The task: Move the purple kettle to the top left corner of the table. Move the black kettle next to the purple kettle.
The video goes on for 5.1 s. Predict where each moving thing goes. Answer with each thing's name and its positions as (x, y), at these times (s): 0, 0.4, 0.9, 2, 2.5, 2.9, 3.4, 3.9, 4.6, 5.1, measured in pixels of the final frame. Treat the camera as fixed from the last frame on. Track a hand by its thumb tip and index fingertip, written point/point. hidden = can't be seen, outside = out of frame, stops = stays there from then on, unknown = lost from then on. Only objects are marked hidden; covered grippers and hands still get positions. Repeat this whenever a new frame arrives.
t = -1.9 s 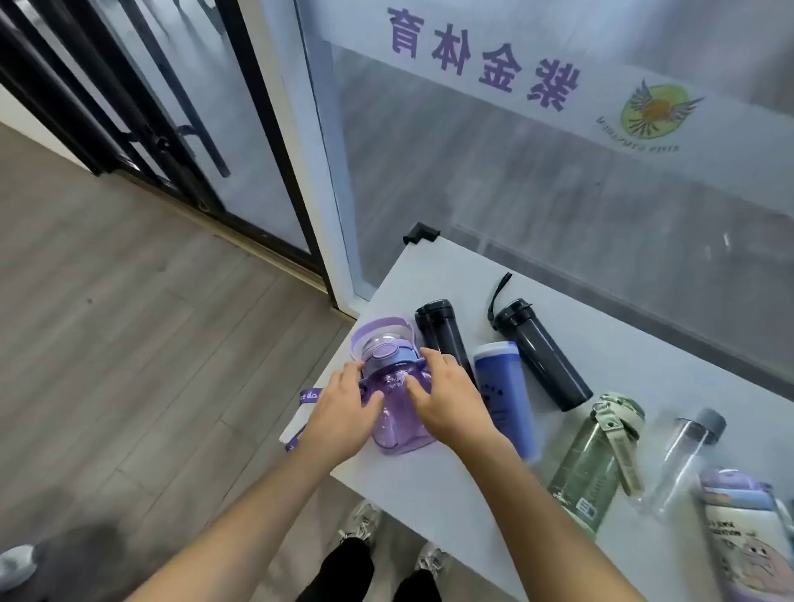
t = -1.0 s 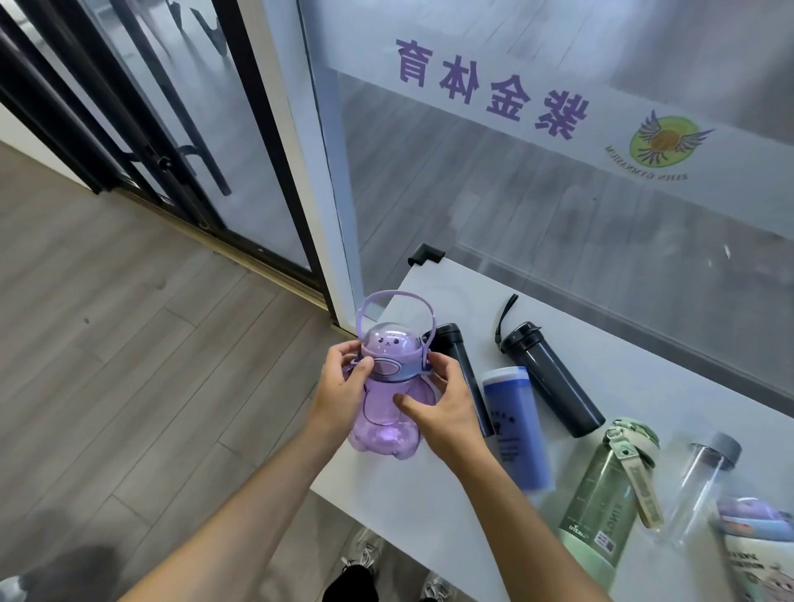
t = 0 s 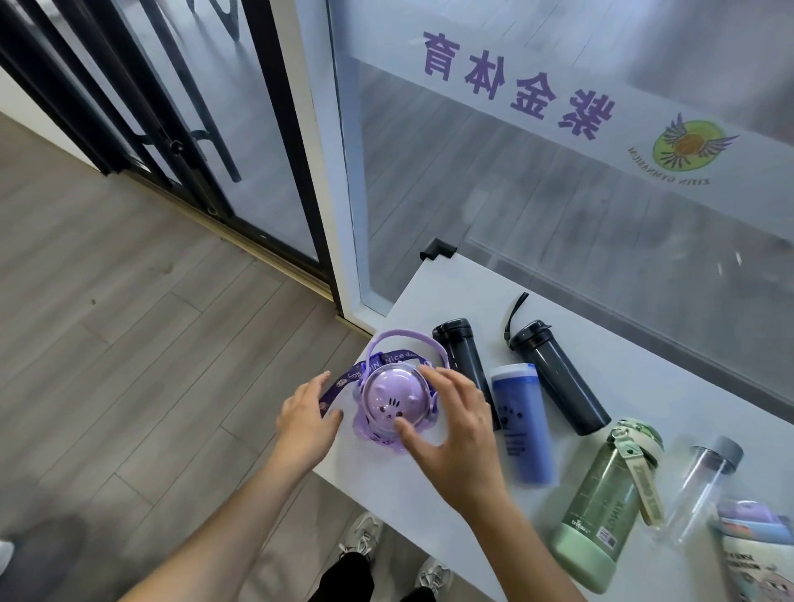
purple translucent bottle with handle: (395, 402) (384, 379) (392, 299) (457, 255) stops
black bottle with wrist strap: (560, 377) (560, 377) (560, 377) (560, 377) (556, 366) (554, 357) (551, 378) (562, 303) (547, 284) (545, 287)
dark gray bottle with black lid: (466, 367) (466, 367) (466, 367) (466, 367) (466, 367) (498, 362) (496, 364) (490, 362) (479, 361) (483, 363)
left hand: (334, 409)/(331, 378) (324, 384)/(334, 369) (363, 287)/(366, 274) (456, 236)/(456, 211) (442, 259)/(438, 231) (480, 361)/(483, 330) (481, 388)/(479, 353) (479, 389)/(480, 354) stops
right hand: (402, 418)/(422, 371) (379, 404)/(396, 344) (388, 306)/(405, 259) (454, 252)/(486, 213) (488, 277)/(504, 245) (540, 345)/(550, 323) (519, 342)/(543, 321) (558, 279)/(588, 260) (535, 290)/(567, 257) (523, 345)/(556, 325)

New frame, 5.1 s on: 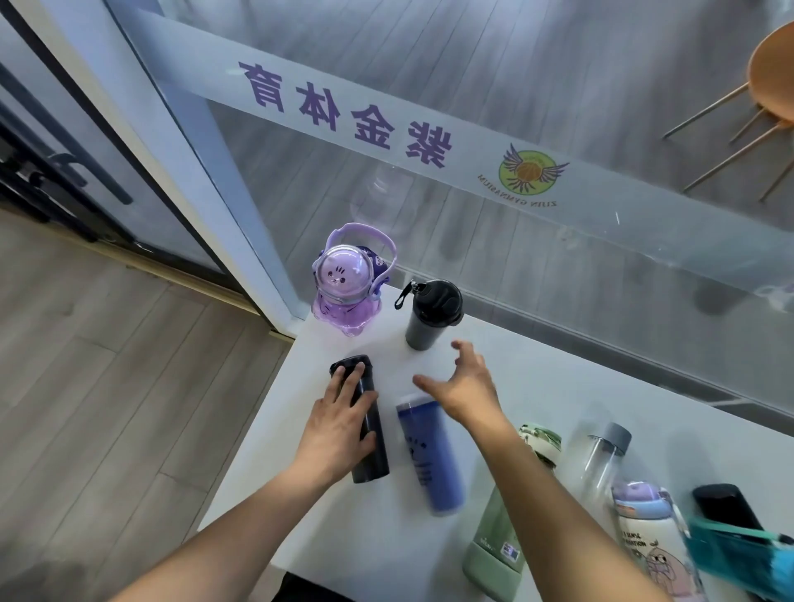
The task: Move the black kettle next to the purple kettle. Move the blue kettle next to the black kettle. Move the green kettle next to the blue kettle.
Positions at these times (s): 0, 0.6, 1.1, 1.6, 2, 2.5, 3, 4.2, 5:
blue bottle with white lid: (431, 454) (453, 416) (500, 358) (502, 344) stops
green bottle with strap: (506, 521) (506, 521) (506, 521) (506, 521) (506, 521) (506, 521) (506, 521) (507, 509) (610, 401)
left hand: (375, 430)/(375, 393) (387, 389)/(393, 349) (421, 352)/(446, 298) (415, 355)/(444, 300) (414, 353)/(444, 298) (434, 354)/(455, 313) (474, 439)/(490, 407) (488, 506)/(489, 478) (497, 479)/(500, 450)
right hand: (417, 377)/(451, 346) (441, 376)/(476, 358) (491, 373)/(527, 337) (488, 357)/(534, 314) (490, 353)/(528, 312) (522, 366)/(559, 335) (576, 471)/(593, 445) (514, 438)/(542, 437) (596, 411)/(640, 368)

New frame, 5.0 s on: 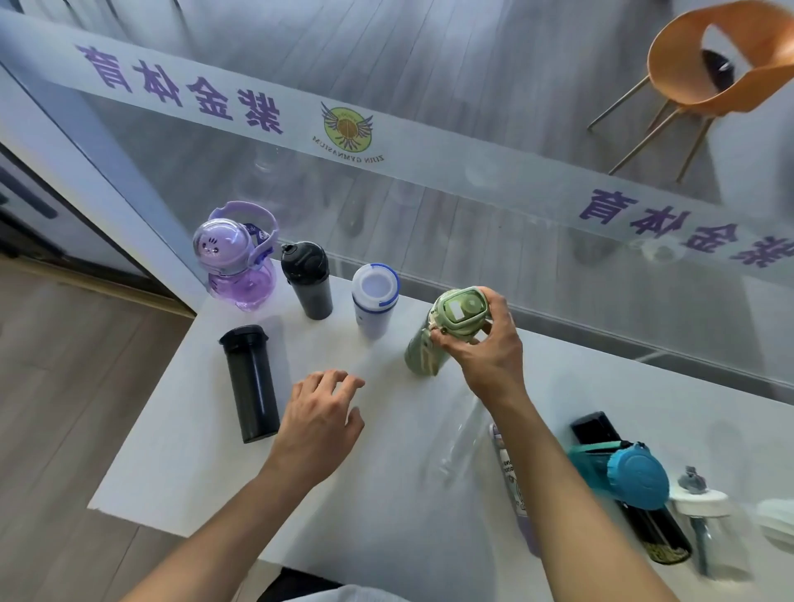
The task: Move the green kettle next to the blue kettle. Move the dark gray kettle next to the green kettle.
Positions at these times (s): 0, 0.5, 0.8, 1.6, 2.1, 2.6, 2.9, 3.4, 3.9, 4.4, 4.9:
green bottle with strap: (444, 329) (447, 321) (446, 321) (449, 319) (449, 319) (449, 319) (449, 319) (449, 319) (449, 319) (449, 319) (456, 317)
dark gray bottle with black lid: (251, 384) (251, 384) (251, 384) (246, 370) (283, 386) (397, 422) (449, 437) (552, 384) (554, 355) (527, 352) (519, 346)
left hand: (353, 411)/(358, 387) (346, 416)/(351, 390) (339, 417)/(344, 391) (275, 407)/(257, 358) (291, 432)/(299, 379) (365, 471)/(407, 438) (420, 490)/(449, 427) (480, 463)/(462, 406) (442, 486)/(449, 429) (476, 343)/(468, 308) (464, 332)/(480, 271)
right hand: (431, 338)/(468, 297) (432, 322)/(470, 285) (430, 322)/(469, 286) (445, 354)/(502, 317) (433, 391)/(463, 359) (418, 397)/(439, 386) (461, 400)/(481, 390) (577, 374)/(603, 352) (564, 356)/(597, 327) (524, 359)/(553, 320) (516, 357)/(540, 316)

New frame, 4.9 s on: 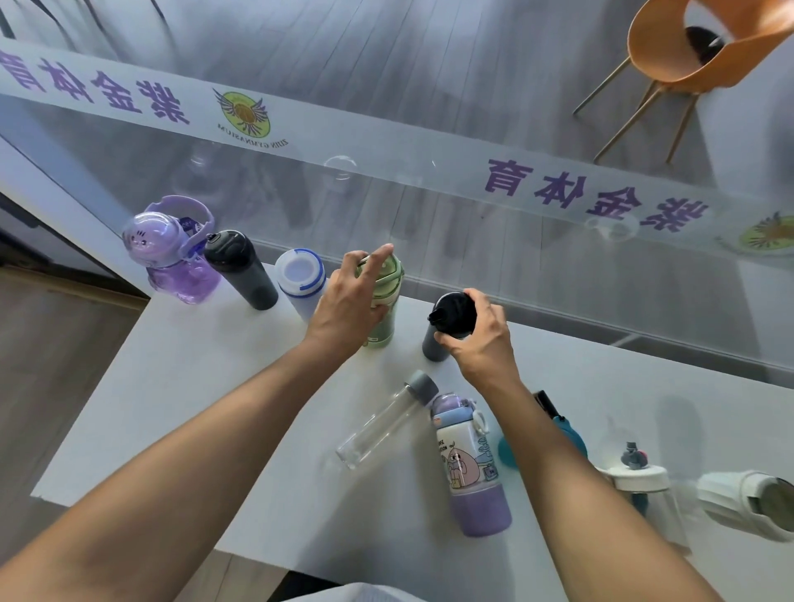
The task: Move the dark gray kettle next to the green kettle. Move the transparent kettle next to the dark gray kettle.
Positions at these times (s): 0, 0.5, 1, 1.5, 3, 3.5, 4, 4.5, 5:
clear bottle with gray cap: (387, 418) (387, 418) (387, 418) (393, 410) (563, 354) (539, 352) (525, 339) stops
teal translucent bottle: (521, 447) (521, 447) (521, 447) (521, 447) (521, 447) (521, 447) (521, 447) (521, 447) (550, 445)
left hand: (380, 311)/(388, 249) (381, 310)/(386, 246) (364, 374)/(353, 326) (381, 449)/(374, 407) (465, 369)/(476, 321) (450, 368)/(469, 314) (448, 368)/(468, 311) (460, 361)/(470, 312) (495, 374)/(534, 328)
right hand: (438, 335)/(462, 294) (435, 331)/(461, 291) (443, 348)/(488, 297) (475, 404)/(503, 370) (554, 353)/(582, 318) (527, 355)/(547, 318) (513, 345)/(533, 307) (535, 363)/(565, 317) (547, 469)/(566, 396)

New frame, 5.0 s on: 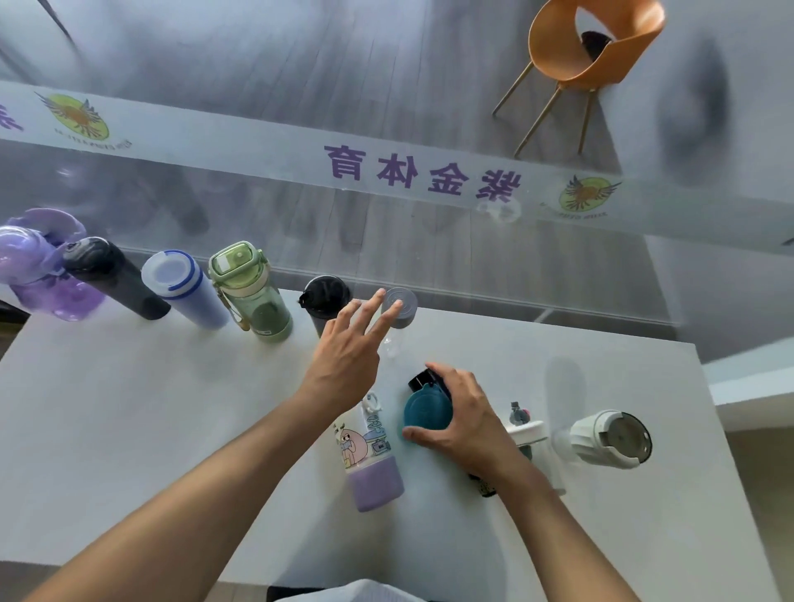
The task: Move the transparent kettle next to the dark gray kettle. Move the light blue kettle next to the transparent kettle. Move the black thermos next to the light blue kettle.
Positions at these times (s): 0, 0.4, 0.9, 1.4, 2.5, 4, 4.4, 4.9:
teal translucent bottle: (427, 411) (424, 406) (467, 323) (462, 334) stops
black glossy thermos: (449, 428) (449, 428) (449, 428) (449, 428) (449, 428) (484, 395) (518, 363) (530, 343)
left hand: (361, 349)/(392, 301) (371, 358)/(394, 308) (368, 363)/(395, 310) (366, 368)/(395, 309) (375, 360)/(396, 311) (389, 419)/(397, 392) (425, 420)/(425, 393) (464, 429)/(461, 403)
right hand: (406, 430)/(429, 362) (413, 426)/(431, 363) (453, 335)/(487, 295) (451, 344)/(478, 306) (450, 340)/(489, 303) (475, 403)/(511, 380) (513, 369)/(544, 340) (528, 350)/(552, 311)

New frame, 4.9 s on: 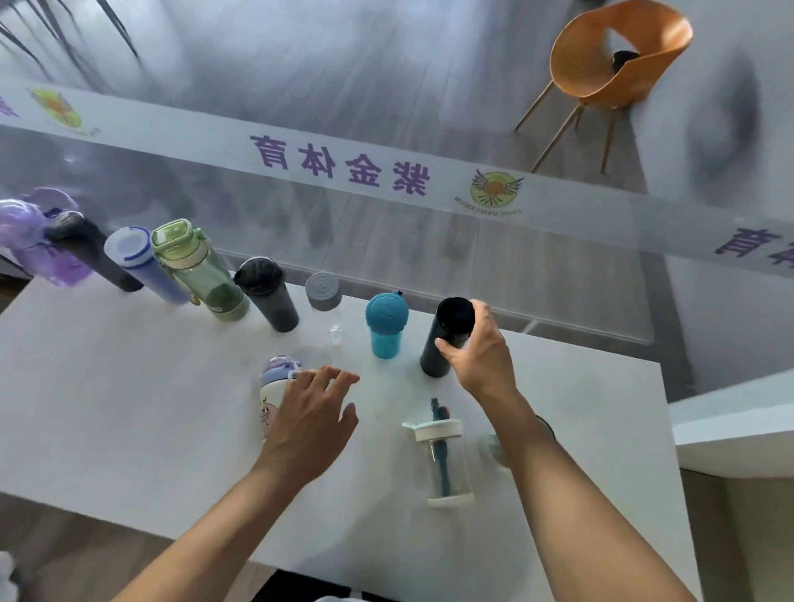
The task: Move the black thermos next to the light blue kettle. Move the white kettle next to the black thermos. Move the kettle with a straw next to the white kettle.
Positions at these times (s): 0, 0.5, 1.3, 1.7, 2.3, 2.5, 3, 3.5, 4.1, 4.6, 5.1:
white tumbler with gray lid: (511, 444) (511, 444) (511, 444) (525, 440) (522, 385) (514, 363) (511, 351) (513, 354) stops
clear straw bottle with white lid: (442, 458) (442, 458) (442, 458) (445, 463) (434, 471) (433, 470) (431, 471) (434, 470) (444, 465) (478, 450) (551, 403)
left hand: (349, 406)/(353, 382) (358, 406)/(363, 381) (419, 414)/(423, 390) (458, 445)/(466, 409) (463, 483)/(465, 434) (460, 484)/(462, 434) (459, 483)/(462, 432) (460, 478)/(430, 412) (478, 473)/(453, 406) (495, 487)/(494, 423) (472, 474)/(467, 442)
right hand: (437, 341)/(468, 306) (436, 336)/(469, 304) (500, 394)/(537, 358) (502, 456)/(535, 406) (501, 404)/(531, 365) (494, 381)/(522, 341) (494, 367)/(522, 327) (494, 374)/(541, 331) (481, 449)/(505, 419) (484, 462)/(502, 422) (554, 427)/(583, 387)

